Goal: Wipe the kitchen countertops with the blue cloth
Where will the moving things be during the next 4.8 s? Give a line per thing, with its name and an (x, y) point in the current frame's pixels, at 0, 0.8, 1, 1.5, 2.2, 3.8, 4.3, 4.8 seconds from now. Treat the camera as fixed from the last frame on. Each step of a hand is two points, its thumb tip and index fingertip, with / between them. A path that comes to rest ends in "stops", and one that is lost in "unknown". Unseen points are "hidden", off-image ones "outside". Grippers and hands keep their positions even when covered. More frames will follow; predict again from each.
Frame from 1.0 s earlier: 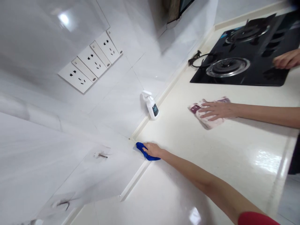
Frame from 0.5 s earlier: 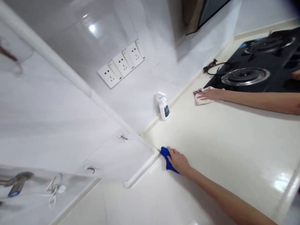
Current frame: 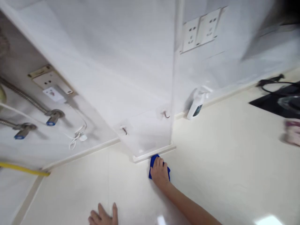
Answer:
blue cloth: (158, 168) (125, 216) (131, 212) outside outside outside outside outside
right hand: (155, 167)/(156, 158) (124, 213)/(118, 203) (132, 205)/(130, 192) outside/(122, 221) outside/(126, 216) unknown

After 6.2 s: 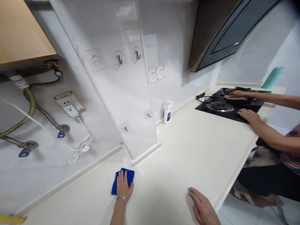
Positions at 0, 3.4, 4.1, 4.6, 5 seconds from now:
blue cloth: (123, 182) (128, 165) (150, 188) (124, 191) (166, 190)
left hand: (131, 182)/(126, 172) (129, 162)/(129, 160) (158, 193)/(156, 180) (134, 187)/(126, 179) (174, 195)/(169, 181)

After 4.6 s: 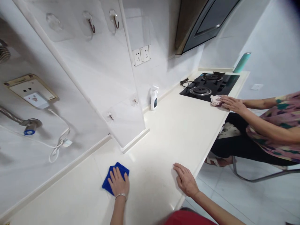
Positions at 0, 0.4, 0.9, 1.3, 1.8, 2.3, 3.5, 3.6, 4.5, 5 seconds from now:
blue cloth: (116, 179) (155, 170) (155, 172) (169, 158) (181, 141) (164, 181) (178, 182) (182, 173) (157, 138) (139, 172)
left hand: (125, 173)/(117, 167) (161, 173)/(157, 162) (112, 180)/(106, 178) (109, 180)/(100, 182) (111, 180)/(101, 180) (112, 179)/(102, 179) (112, 178)/(102, 179) (112, 178)/(102, 178) (111, 179)/(101, 181) (110, 182)/(100, 183)
right hand: (181, 177)/(173, 168) (181, 176)/(173, 168) (151, 180)/(143, 168) (165, 162)/(159, 153) (174, 141)/(175, 133) (162, 191)/(153, 176) (178, 190)/(168, 173) (183, 181)/(173, 167) (152, 139)/(154, 132) (134, 183)/(128, 170)

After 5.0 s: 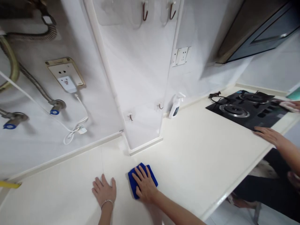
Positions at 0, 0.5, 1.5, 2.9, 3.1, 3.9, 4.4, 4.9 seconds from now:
blue cloth: (142, 180) (182, 201) outside outside (122, 195) (121, 173) (121, 162) (163, 179)
left hand: (111, 179)/(102, 175) (112, 178)/(103, 175) (95, 208)/(87, 201) (95, 212)/(87, 203) (95, 212)/(86, 204) (93, 212)/(85, 204) (93, 212)/(84, 205) (109, 196)/(103, 188)
right hand: (135, 190)/(132, 173) (182, 208)/(174, 191) outside/(150, 224) outside (117, 205)/(112, 192) (118, 180)/(111, 172) (115, 165)/(114, 156) (157, 182)/(154, 169)

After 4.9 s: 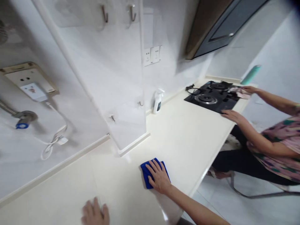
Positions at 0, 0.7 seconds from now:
left hand: (103, 204)/(96, 198) (160, 178)/(160, 166)
right hand: (150, 177)/(145, 165) (191, 175)/(184, 166)

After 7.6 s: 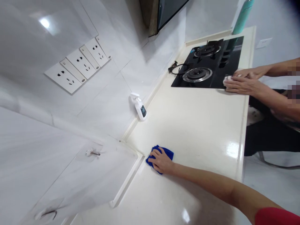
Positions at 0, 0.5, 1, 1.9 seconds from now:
blue cloth: (160, 158) (158, 166) (158, 168) outside
right hand: (153, 165)/(148, 163) (149, 167)/(146, 158) (151, 170)/(146, 163) outside

